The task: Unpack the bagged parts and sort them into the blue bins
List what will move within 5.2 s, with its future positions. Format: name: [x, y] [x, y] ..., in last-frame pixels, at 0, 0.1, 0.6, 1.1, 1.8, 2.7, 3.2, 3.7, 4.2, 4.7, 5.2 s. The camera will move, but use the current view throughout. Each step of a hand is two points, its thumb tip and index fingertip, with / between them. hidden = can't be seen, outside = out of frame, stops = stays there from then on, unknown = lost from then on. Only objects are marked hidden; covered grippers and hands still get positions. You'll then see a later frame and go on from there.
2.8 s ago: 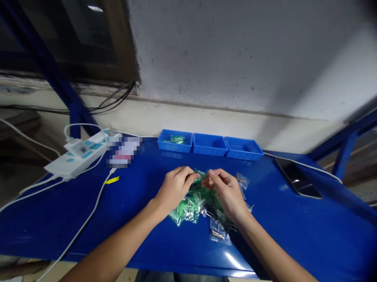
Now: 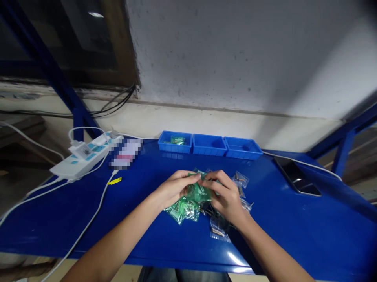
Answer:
small green parts bag: [199, 183] [198, 182] [180, 156] hidden hidden hidden hidden hidden hidden hidden hidden
small green parts bag: hidden hidden [182, 183] [182, 183] [182, 183] [181, 183] [177, 183] [190, 171] [195, 177] [195, 174] [198, 174]
left hand: [199, 172]/[199, 177] [202, 177]/[200, 180] [182, 143]/[178, 145] [183, 157]/[187, 152] [176, 178]/[179, 175] [173, 178]/[173, 178] [168, 177]/[169, 177] [182, 165]/[179, 161] [188, 171]/[189, 166] [188, 169]/[187, 170] [190, 171]/[188, 172]
right hand: [212, 186]/[199, 185] [211, 186]/[197, 186] [210, 181]/[202, 176] [216, 171]/[211, 169] [212, 179]/[203, 177] [207, 183]/[197, 181] [204, 183]/[196, 181] [198, 182]/[197, 171] [201, 178]/[202, 183] [201, 178]/[201, 187] [205, 174]/[203, 176]

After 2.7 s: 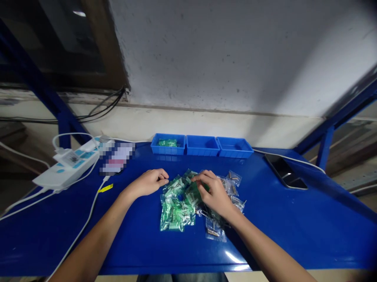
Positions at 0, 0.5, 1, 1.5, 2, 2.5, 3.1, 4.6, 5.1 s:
small green parts bag: [175, 186] [171, 187] [183, 174] [188, 181] [188, 177] [190, 177] [190, 181] [192, 182] [192, 175]
left hand: [167, 181]/[167, 181] [162, 181]/[163, 181] [175, 168]/[172, 165] [181, 174]/[182, 169] [181, 172]/[180, 173] [183, 174]/[181, 175] [184, 177]/[180, 164] [180, 178]/[184, 186] [187, 178]/[187, 177]
right hand: [201, 185]/[191, 183] [198, 184]/[190, 184] [192, 185]/[191, 173] [194, 181]/[195, 185] [194, 180]/[195, 189] [198, 177]/[196, 177] [195, 180]/[195, 179] [195, 181]/[197, 178] [201, 185]/[193, 182]

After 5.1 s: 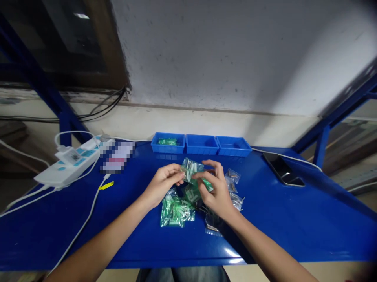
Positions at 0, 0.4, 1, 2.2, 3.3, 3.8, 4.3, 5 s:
small green parts bag: [192, 170] [194, 177] [182, 155] hidden hidden hidden hidden hidden
small green parts bag: hidden hidden hidden [193, 178] [192, 171] [195, 171] [195, 175] [189, 169]
left hand: [187, 174]/[187, 173] [182, 180]/[193, 185] [177, 156]/[178, 152] [191, 171]/[191, 169] [190, 172]/[189, 177] [196, 178]/[196, 177] [195, 181]/[195, 181] [188, 169]/[184, 157]
right hand: [201, 182]/[193, 179] [197, 172]/[195, 175] [197, 184]/[189, 179] [199, 174]/[198, 181] [200, 171]/[199, 176] [202, 170]/[202, 176] [202, 170]/[200, 174] [201, 177]/[194, 173]

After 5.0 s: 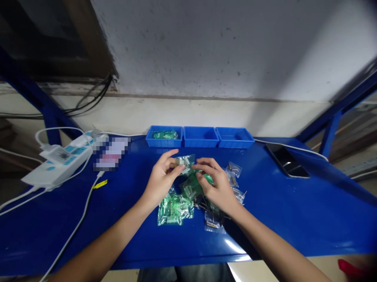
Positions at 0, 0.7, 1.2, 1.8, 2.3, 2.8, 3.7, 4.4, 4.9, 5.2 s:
small green parts bag: [186, 164] [188, 169] [164, 133] hidden hidden hidden hidden hidden hidden hidden
small green parts bag: hidden hidden hidden [180, 160] [190, 173] [191, 184] [192, 192] [189, 178] [199, 162] [190, 183]
left hand: [184, 165]/[180, 152] [182, 160]/[189, 171] [179, 149]/[173, 137] [186, 163]/[180, 154] [194, 173]/[189, 167] [197, 178]/[201, 171] [199, 184]/[204, 179] [188, 173]/[191, 161] [190, 171]/[192, 170] [189, 164]/[189, 177]
right hand: [198, 173]/[191, 169] [200, 174]/[195, 171] [206, 167]/[206, 161] [201, 169]/[202, 171] [200, 171]/[195, 171] [198, 174]/[191, 171] [198, 180]/[183, 165] [196, 168]/[185, 180] [202, 165]/[200, 168] [202, 184]/[186, 173]

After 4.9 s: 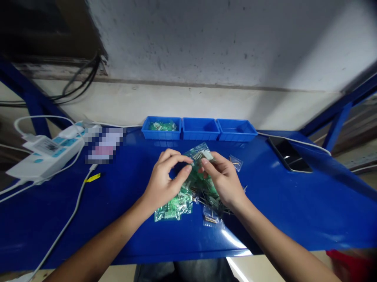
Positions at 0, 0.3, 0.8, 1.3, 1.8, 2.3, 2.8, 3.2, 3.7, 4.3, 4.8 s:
small green parts bag: [199, 156] [188, 178] [201, 160] [190, 161] [195, 157] [175, 140] hidden hidden hidden hidden hidden
small green parts bag: hidden hidden hidden hidden hidden hidden hidden [178, 164] [192, 167] [198, 172] [196, 163]
left hand: [189, 165]/[191, 164] [187, 158]/[187, 172] [191, 173]/[200, 166] [185, 159]/[187, 162] [193, 174]/[198, 171] [168, 142]/[170, 144] [191, 187]/[194, 166] [186, 167]/[183, 163] [188, 165]/[191, 169] [192, 172]/[198, 178] [188, 154]/[189, 167]
right hand: [202, 159]/[199, 162] [202, 179]/[184, 167] [206, 155]/[196, 164] [202, 174]/[186, 164] [198, 160]/[196, 170] [199, 168]/[191, 155] [210, 153]/[205, 149] [197, 162]/[194, 158] [199, 157]/[199, 153] [202, 153]/[192, 161] [200, 165]/[197, 163]

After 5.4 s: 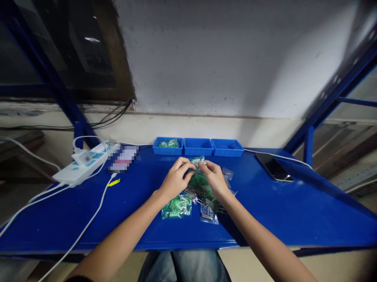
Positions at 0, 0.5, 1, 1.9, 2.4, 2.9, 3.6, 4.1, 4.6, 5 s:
small green parts bag: [198, 165] [188, 167] [197, 161] [198, 166] [188, 168] [194, 165] [173, 145] hidden hidden hidden
small green parts bag: hidden hidden hidden hidden hidden hidden [195, 177] [191, 177] [187, 166] [195, 161]
left hand: [191, 172]/[196, 170] [185, 161]/[186, 168] [195, 174]/[200, 166] [195, 174]/[197, 170] [187, 161]/[187, 165] [198, 171]/[198, 172] [179, 149]/[179, 143] [190, 173]/[191, 172] [186, 164]/[187, 161] [190, 170]/[197, 173]
right hand: [200, 161]/[200, 170] [194, 174]/[186, 166] [201, 162]/[197, 169] [200, 162]/[200, 173] [198, 175]/[187, 167] [199, 165]/[195, 168] [206, 164]/[201, 161] [197, 174]/[196, 171] [197, 176]/[195, 165] [199, 164]/[199, 162]

